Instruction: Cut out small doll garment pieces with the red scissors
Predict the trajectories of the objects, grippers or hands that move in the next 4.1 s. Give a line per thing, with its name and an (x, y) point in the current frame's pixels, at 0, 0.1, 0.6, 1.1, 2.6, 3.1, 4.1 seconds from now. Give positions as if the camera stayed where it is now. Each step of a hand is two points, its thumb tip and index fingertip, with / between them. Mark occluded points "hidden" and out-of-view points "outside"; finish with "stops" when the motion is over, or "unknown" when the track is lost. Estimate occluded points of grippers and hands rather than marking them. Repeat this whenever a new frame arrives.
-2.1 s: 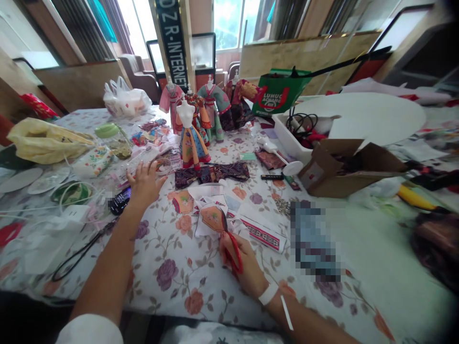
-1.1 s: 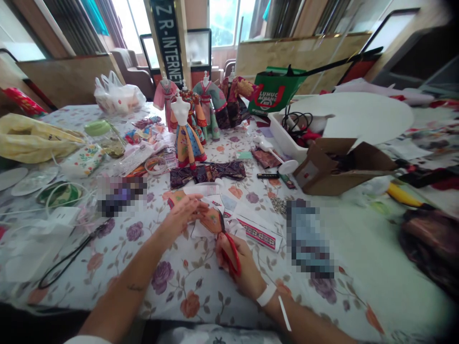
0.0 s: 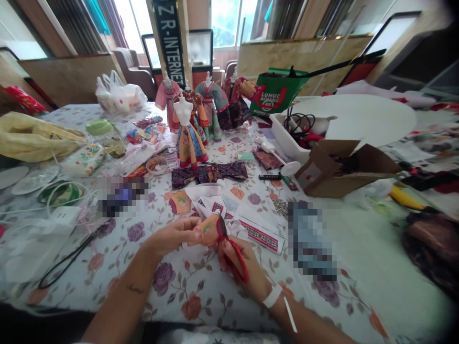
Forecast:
orange printed fabric piece with white margin: (209, 230) (209, 229) (206, 220) (205, 218) (206, 237) stops
left hand: (203, 234)/(197, 233) (201, 233)/(195, 231) (203, 219)/(201, 207) (202, 204)/(196, 207) (216, 224)/(208, 229) stops

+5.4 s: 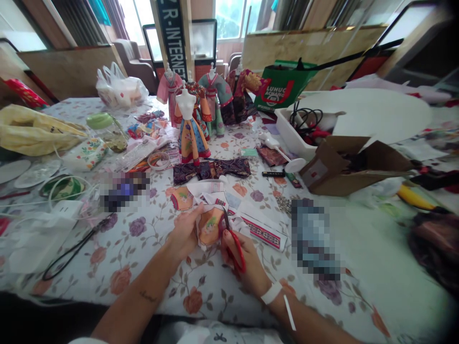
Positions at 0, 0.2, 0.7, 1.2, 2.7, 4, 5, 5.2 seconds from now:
left hand: (207, 204)/(210, 209) (206, 205)/(214, 214) (210, 208)/(212, 207) (219, 215)/(213, 218) (217, 215)/(208, 217) (216, 215)/(208, 218) (216, 215)/(201, 223) (215, 214)/(206, 223)
right hand: (223, 228)/(226, 255) (225, 227)/(226, 254) (220, 231)/(223, 256) (218, 230)/(222, 255) (217, 234)/(222, 259) stops

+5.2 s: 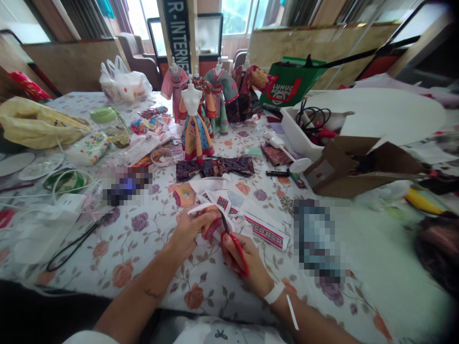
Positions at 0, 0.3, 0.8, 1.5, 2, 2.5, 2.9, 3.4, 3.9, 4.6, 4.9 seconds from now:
red-handled scissors: (232, 245) (232, 245) (232, 245) (232, 245) (232, 245) (237, 245) (238, 241) (248, 232) (240, 236) (249, 229) (247, 229)
orange printed fabric piece with white margin: (212, 224) (212, 224) (212, 224) (212, 225) (213, 224) (211, 221) (203, 216) (222, 228) stops
left hand: (218, 212)/(209, 220) (219, 212)/(210, 221) (219, 212)/(211, 221) (220, 213)/(211, 224) (220, 213)/(213, 220) (206, 200)/(209, 203) (208, 202)/(205, 203) (227, 225)/(228, 228) (223, 230)/(227, 233) (218, 211)/(216, 205) (224, 223)/(221, 208)
right hand: (223, 232)/(228, 258) (222, 233)/(228, 257) (222, 232)/(228, 258) (222, 233)/(227, 257) (220, 233)/(228, 257) (223, 231)/(231, 256) (222, 239)/(233, 251) (233, 228)/(234, 226) (238, 232)/(236, 236) (232, 226)/(241, 229) (231, 225)/(240, 228)

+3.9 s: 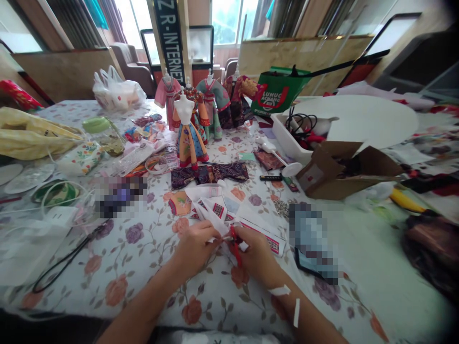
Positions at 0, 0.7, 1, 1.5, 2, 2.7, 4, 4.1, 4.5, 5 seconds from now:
red-handled scissors: (236, 244) (245, 236) (242, 236) (242, 239) (248, 241) (232, 254) stops
orange printed fabric piece with white margin: (217, 235) (214, 240) (216, 239) (220, 240) (210, 234) (207, 229) (208, 233) stops
left hand: (220, 238)/(223, 241) (213, 220)/(212, 212) (220, 232)/(216, 216) (228, 241)/(224, 243) (214, 220)/(214, 222) (206, 217)/(208, 214) (210, 220)/(210, 210) stops
right hand: (234, 239)/(232, 243) (227, 234)/(237, 236) (227, 233)/(235, 236) (227, 235)/(233, 236) (235, 228)/(229, 238) (217, 242)/(220, 263) (214, 246)/(220, 266) stops

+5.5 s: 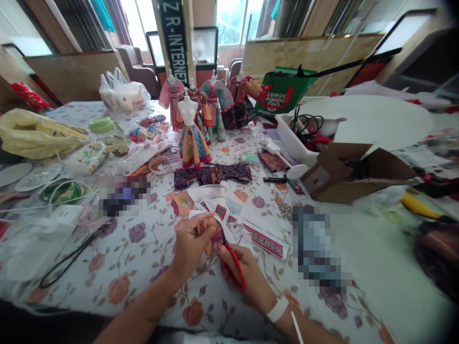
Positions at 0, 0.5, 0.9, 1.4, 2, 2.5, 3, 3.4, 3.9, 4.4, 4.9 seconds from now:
red-handled scissors: (232, 258) (232, 258) (233, 258) (232, 258) (233, 258) (232, 258) (233, 259) (232, 257) (225, 244) (223, 237) (239, 252)
orange printed fabric piece with white margin: (213, 234) (213, 234) (213, 236) (214, 236) (215, 236) (214, 236) (215, 237) (209, 232) (204, 235) (209, 230) (206, 224)
left hand: (214, 225)/(215, 214) (213, 225)/(214, 214) (215, 228)/(215, 214) (216, 229)/(217, 214) (217, 230)/(217, 215) (217, 230)/(216, 215) (217, 229)/(216, 213) (212, 222)/(211, 210) (209, 216)/(217, 222) (210, 221)/(210, 242) (206, 222)/(207, 216)
right hand: (214, 245)/(222, 268) (215, 246)/(223, 268) (215, 246)/(223, 269) (215, 247)/(223, 268) (215, 247)/(217, 264) (215, 247)/(217, 264) (215, 248)/(222, 265) (216, 247)/(225, 268) (234, 230)/(225, 244) (224, 241)/(222, 229) (227, 248)/(234, 254)

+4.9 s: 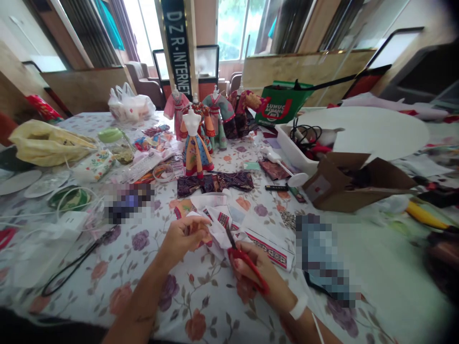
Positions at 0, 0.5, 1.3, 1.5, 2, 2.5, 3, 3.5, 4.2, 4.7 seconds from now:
red-handled scissors: (242, 261) (237, 271) (234, 266) stops
orange printed fabric piece with white margin: (209, 232) (201, 240) (209, 244) stops
left hand: (209, 230)/(210, 224) (209, 236)/(211, 223) (215, 242)/(218, 226) stops
right hand: (230, 257)/(237, 263) (224, 270)/(234, 282) (224, 265)/(233, 279) (225, 264)/(233, 278) (224, 263)/(233, 279) stops

